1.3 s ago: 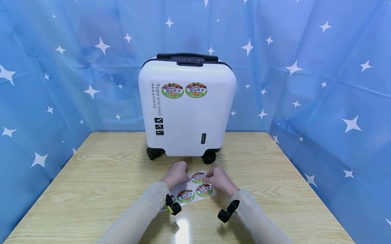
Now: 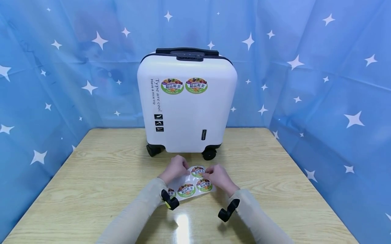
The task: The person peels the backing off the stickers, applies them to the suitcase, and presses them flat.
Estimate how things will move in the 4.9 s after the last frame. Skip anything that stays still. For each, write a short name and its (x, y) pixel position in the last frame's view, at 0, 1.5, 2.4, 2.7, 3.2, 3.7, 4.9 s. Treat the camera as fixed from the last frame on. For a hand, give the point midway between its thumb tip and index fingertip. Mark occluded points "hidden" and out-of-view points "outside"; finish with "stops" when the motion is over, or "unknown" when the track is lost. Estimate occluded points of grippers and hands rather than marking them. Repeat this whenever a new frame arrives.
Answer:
white sticker backing sheet: (188, 184) (185, 183) (186, 184) (185, 184) (183, 186) (182, 186) (181, 191)
oval fruit sticker: (198, 171) (198, 169) (198, 167) (198, 167) (199, 169) (201, 168) (207, 164)
oval fruit sticker: (170, 194) (176, 196) (172, 197) (170, 198) (167, 199) (165, 200) (163, 204)
left hand: (193, 172) (199, 165) (199, 168) (198, 169) (195, 170) (192, 171) (190, 178)
right hand: (207, 175) (201, 168) (203, 170) (205, 170) (209, 170) (212, 168) (219, 164)

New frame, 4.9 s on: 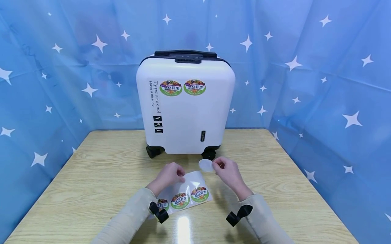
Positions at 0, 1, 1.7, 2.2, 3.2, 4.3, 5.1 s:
oval fruit sticker: (206, 165) (204, 160) (198, 160) (196, 163) (194, 165) (196, 168) (197, 160)
left hand: (189, 179) (194, 164) (196, 157) (198, 159) (197, 162) (198, 166) (194, 158)
right hand: (218, 164) (217, 160) (210, 162) (204, 169) (207, 164) (207, 167) (210, 161)

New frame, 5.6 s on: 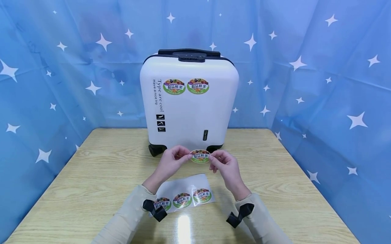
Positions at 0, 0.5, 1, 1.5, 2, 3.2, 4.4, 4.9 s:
oval fruit sticker: (200, 156) (199, 155) (195, 153) (192, 152) (190, 146) (184, 135) (178, 120) (175, 115)
left hand: (195, 156) (194, 156) (192, 154) (188, 152) (185, 146) (179, 134) (173, 119) (171, 113)
right hand: (215, 157) (213, 156) (209, 155) (206, 152) (204, 146) (199, 134) (192, 120) (190, 114)

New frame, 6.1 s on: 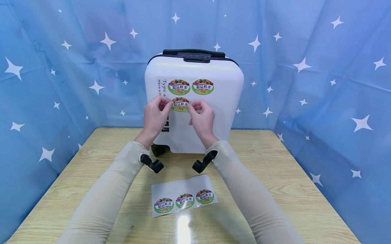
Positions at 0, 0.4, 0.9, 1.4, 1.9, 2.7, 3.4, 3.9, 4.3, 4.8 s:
left hand: (176, 102) (176, 102) (176, 103) (175, 102) (174, 103) (172, 108) (177, 104) (178, 109) (178, 113) (175, 118)
right hand: (193, 104) (192, 105) (192, 104) (192, 104) (192, 105) (194, 111) (189, 108) (188, 114) (185, 112) (184, 111)

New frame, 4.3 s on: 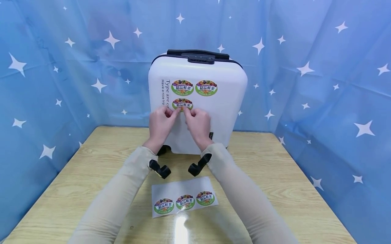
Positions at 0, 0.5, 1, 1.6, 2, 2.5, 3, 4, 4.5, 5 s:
left hand: (181, 113) (178, 118) (177, 124) (179, 132) (178, 140) (174, 152) (168, 161) (161, 190) (159, 198) (160, 198)
right hand: (188, 113) (188, 112) (189, 123) (192, 132) (192, 140) (190, 152) (187, 162) (176, 185) (172, 200) (172, 202)

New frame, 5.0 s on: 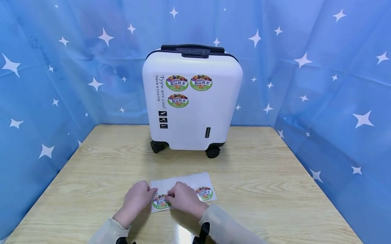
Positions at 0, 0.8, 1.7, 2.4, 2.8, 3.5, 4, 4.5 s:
white sticker backing sheet: (183, 191) (185, 189) (188, 188) (191, 184) (192, 183) (190, 178) (190, 178) (194, 177)
oval fruit sticker: (162, 201) (163, 199) (168, 196) (171, 188) (172, 187) (172, 184) (173, 185) (178, 185)
left hand: (158, 194) (160, 189) (167, 183) (172, 174) (175, 174) stops
right hand: (170, 198) (171, 197) (173, 189) (175, 182) (174, 182) (176, 183) (180, 184) (184, 184)

